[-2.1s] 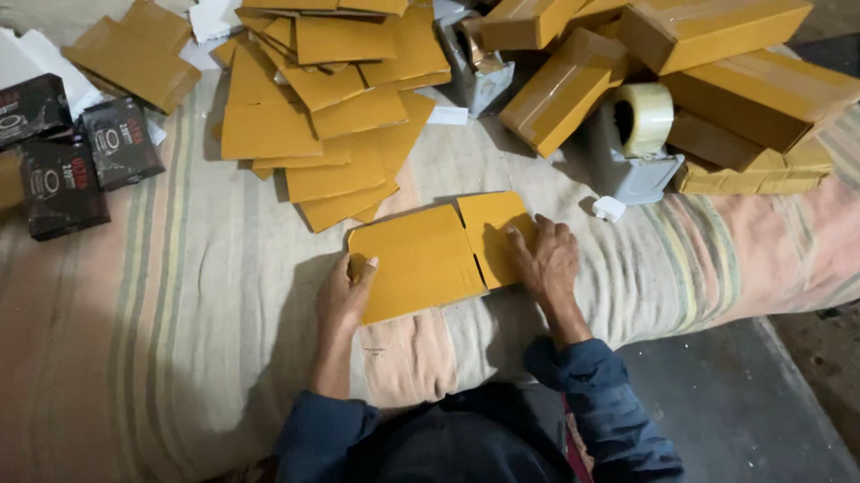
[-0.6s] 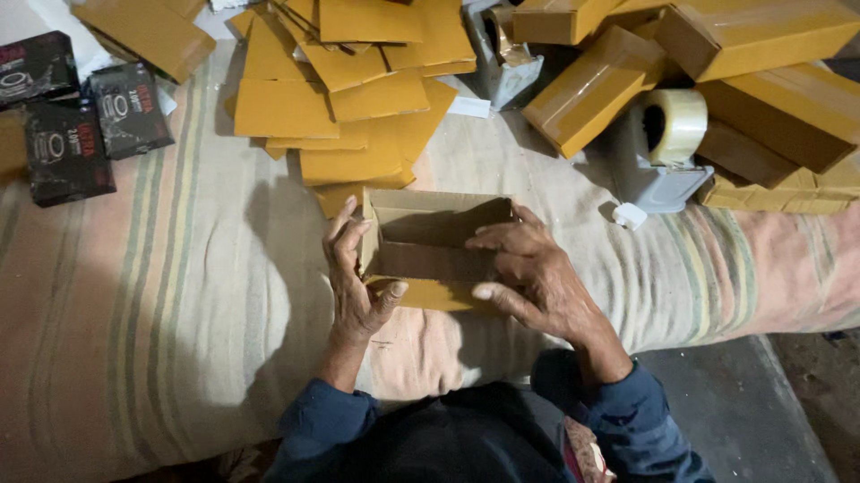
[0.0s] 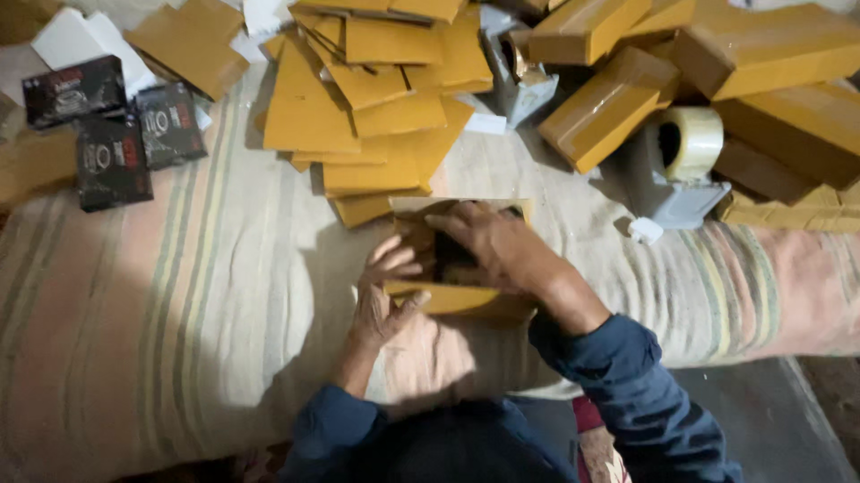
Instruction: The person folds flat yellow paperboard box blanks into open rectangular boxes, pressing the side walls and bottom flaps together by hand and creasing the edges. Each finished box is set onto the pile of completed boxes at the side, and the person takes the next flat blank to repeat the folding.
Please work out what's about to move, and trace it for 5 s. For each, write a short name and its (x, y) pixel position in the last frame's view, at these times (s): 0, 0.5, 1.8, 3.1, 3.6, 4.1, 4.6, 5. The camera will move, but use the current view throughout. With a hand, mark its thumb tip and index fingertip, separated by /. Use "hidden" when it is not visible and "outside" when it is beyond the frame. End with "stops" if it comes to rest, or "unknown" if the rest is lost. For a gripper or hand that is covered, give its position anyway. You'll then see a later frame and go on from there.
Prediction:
left hand: (431, 291)/(424, 253) (419, 267)/(417, 238) (473, 258)/(463, 220) (425, 239)/(433, 214) (438, 238)/(447, 210) (445, 242)/(454, 212) (413, 243)/(415, 219) (409, 252)/(411, 251)
right hand: (467, 258)/(435, 209) (504, 263)/(515, 249) (487, 260)/(510, 219) (433, 245)/(446, 215) (447, 239)/(461, 227) (440, 323)/(459, 226) (504, 254)/(509, 228) (507, 255)/(509, 252)

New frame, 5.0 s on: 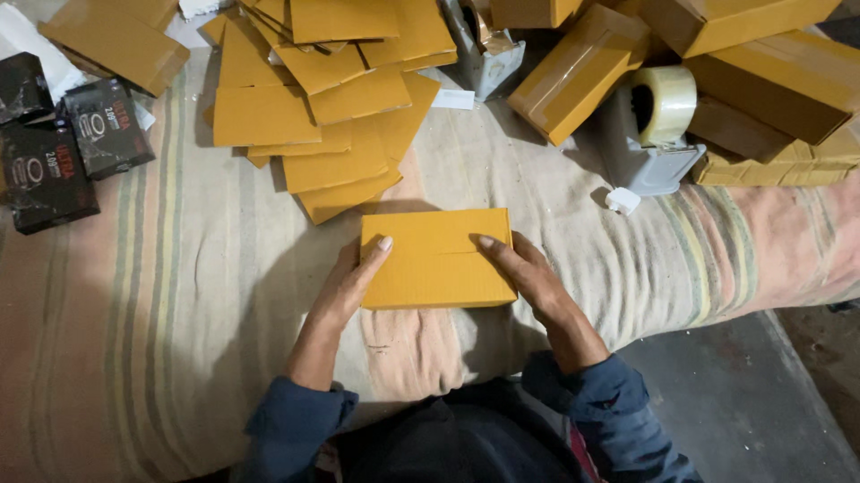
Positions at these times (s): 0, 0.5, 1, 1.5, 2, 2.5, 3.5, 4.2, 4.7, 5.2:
yellow paperboard box: (437, 258) (440, 244) (442, 235) (439, 231) (436, 230) (438, 236) (449, 236) (436, 241) stops
left hand: (384, 243)/(388, 240) (404, 304)/(343, 213) (424, 308)/(358, 236) (426, 280)/(412, 257) (407, 238)/(362, 192) (390, 251)/(384, 220) (443, 211)/(426, 190) (423, 210)/(395, 204) (420, 211)/(398, 206) (412, 205)/(398, 206)
right hand: (485, 238)/(488, 233) (488, 290)/(521, 188) (494, 287)/(519, 219) (486, 231)/(475, 196) (481, 228)/(498, 175) (390, 246)/(401, 198) (467, 208)/(478, 191) (464, 210)/(472, 197) (443, 213)/(473, 195) (448, 210)/(473, 196)

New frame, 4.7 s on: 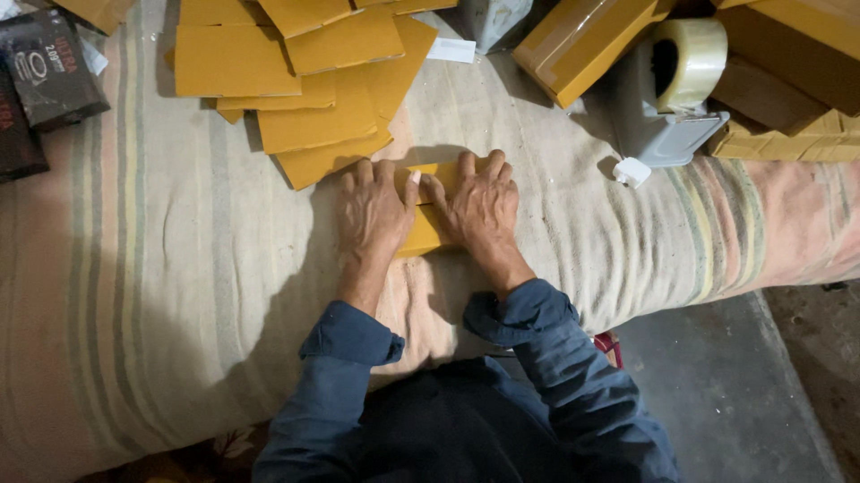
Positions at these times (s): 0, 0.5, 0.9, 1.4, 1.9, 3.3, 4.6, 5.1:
left hand: (412, 177)/(388, 170) (403, 170)/(387, 170) (402, 170)/(377, 142) (399, 199)/(394, 168) (394, 223)/(378, 161) (410, 192)/(392, 156) (404, 182)/(377, 148) (396, 174)/(375, 155)
right hand: (436, 180)/(469, 161) (442, 176)/(469, 161) (413, 183)/(435, 147) (409, 185)/(426, 141) (377, 237)/(387, 166) (447, 204)/(470, 156) (454, 176)/(479, 138) (447, 168)/(465, 146)

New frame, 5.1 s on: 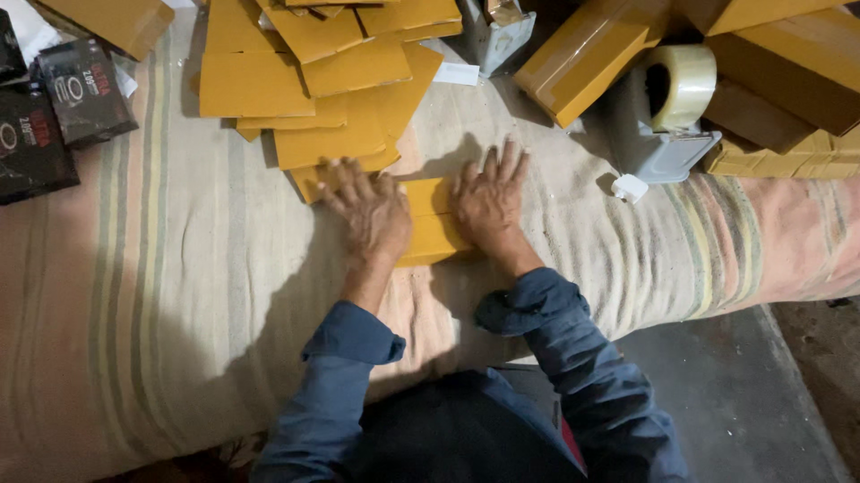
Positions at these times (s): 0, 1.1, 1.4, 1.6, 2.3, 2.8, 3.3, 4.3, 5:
yellow paperboard box: (430, 221) (434, 228) (425, 212) (423, 243) (428, 253) (430, 257) (428, 257) (419, 258) (418, 257)
left hand: (404, 190)/(383, 172) (403, 232)/(379, 205) (380, 234)/(353, 190) (392, 308)/(364, 228) (355, 272)/(349, 243) (429, 235)/(406, 202) (422, 218)/(411, 207) (400, 250)/(374, 216) (386, 238)/(370, 214)
right hand: (453, 185)/(470, 164) (463, 225)/(491, 173) (475, 230)/(483, 161) (478, 283)/(476, 220) (365, 257)/(372, 213) (437, 228)/(454, 189) (439, 228)/(451, 211) (434, 240)/(457, 202) (453, 234)/(457, 203)

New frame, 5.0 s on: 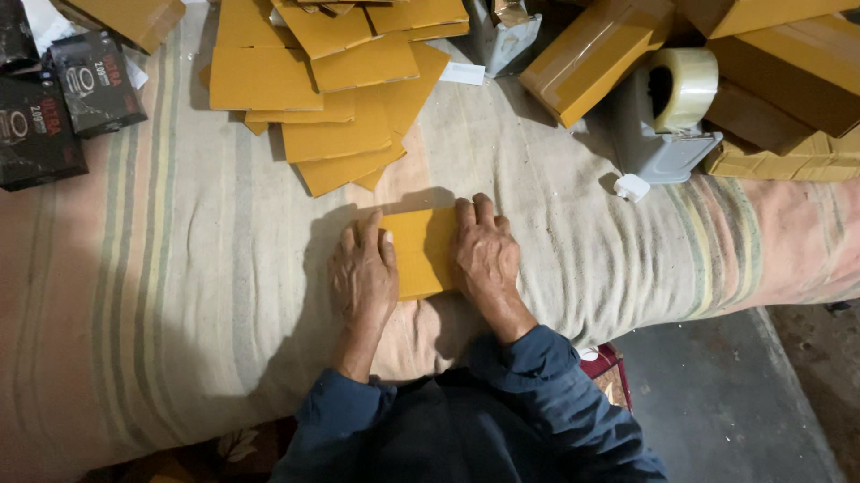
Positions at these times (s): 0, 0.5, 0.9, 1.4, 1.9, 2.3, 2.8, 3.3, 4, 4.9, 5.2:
yellow paperboard box: (421, 254) (423, 253) (424, 255) (428, 254) (431, 255) (431, 261) (405, 221) hidden hidden hidden hidden
yellow paperboard box: (263, 52) (263, 52) (263, 52) (263, 52) (263, 52) (263, 52) (263, 52) (263, 52) (202, 46) (413, 237) (438, 209)
left hand: (390, 234)/(374, 210) (416, 236)/(373, 216) (406, 235)/(378, 209) (412, 249)/(398, 212) (404, 237)/(377, 208) (403, 263)/(356, 229) (324, 236)/(342, 212) (295, 170)/(295, 165) (124, 50)/(122, 40) (282, 253)/(310, 207) (316, 211)/(363, 167)
right hand: (456, 231)/(461, 201) (438, 230)/(466, 210) (432, 237)/(463, 200) (453, 243)/(461, 198) (462, 211)/(474, 203) (466, 250)/(504, 203) (476, 223)/(490, 192) (289, 398)/(272, 372) (420, 286)/(423, 262) (535, 233)/(513, 200) (517, 237)/(536, 198)

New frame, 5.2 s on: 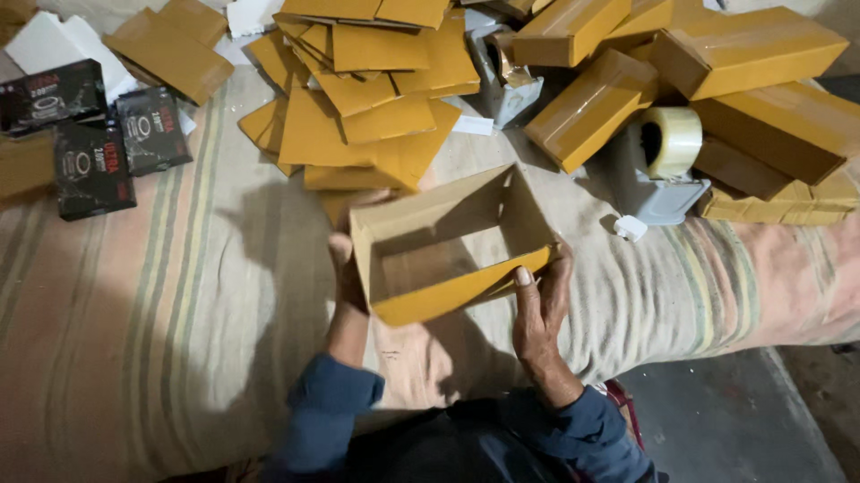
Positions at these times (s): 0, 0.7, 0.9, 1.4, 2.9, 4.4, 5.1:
left hand: (338, 245)/(381, 206) (416, 281)/(383, 221) (416, 278)/(384, 224) (411, 267)/(408, 239) (393, 253)/(391, 220) (357, 247)/(357, 228) (421, 223)/(408, 204)
right hand: (523, 272)/(541, 236) (518, 250)/(510, 236) (485, 240)/(478, 205) (466, 244)/(471, 194) (364, 301)/(401, 234) (430, 232)/(447, 190) (462, 231)/(467, 201)

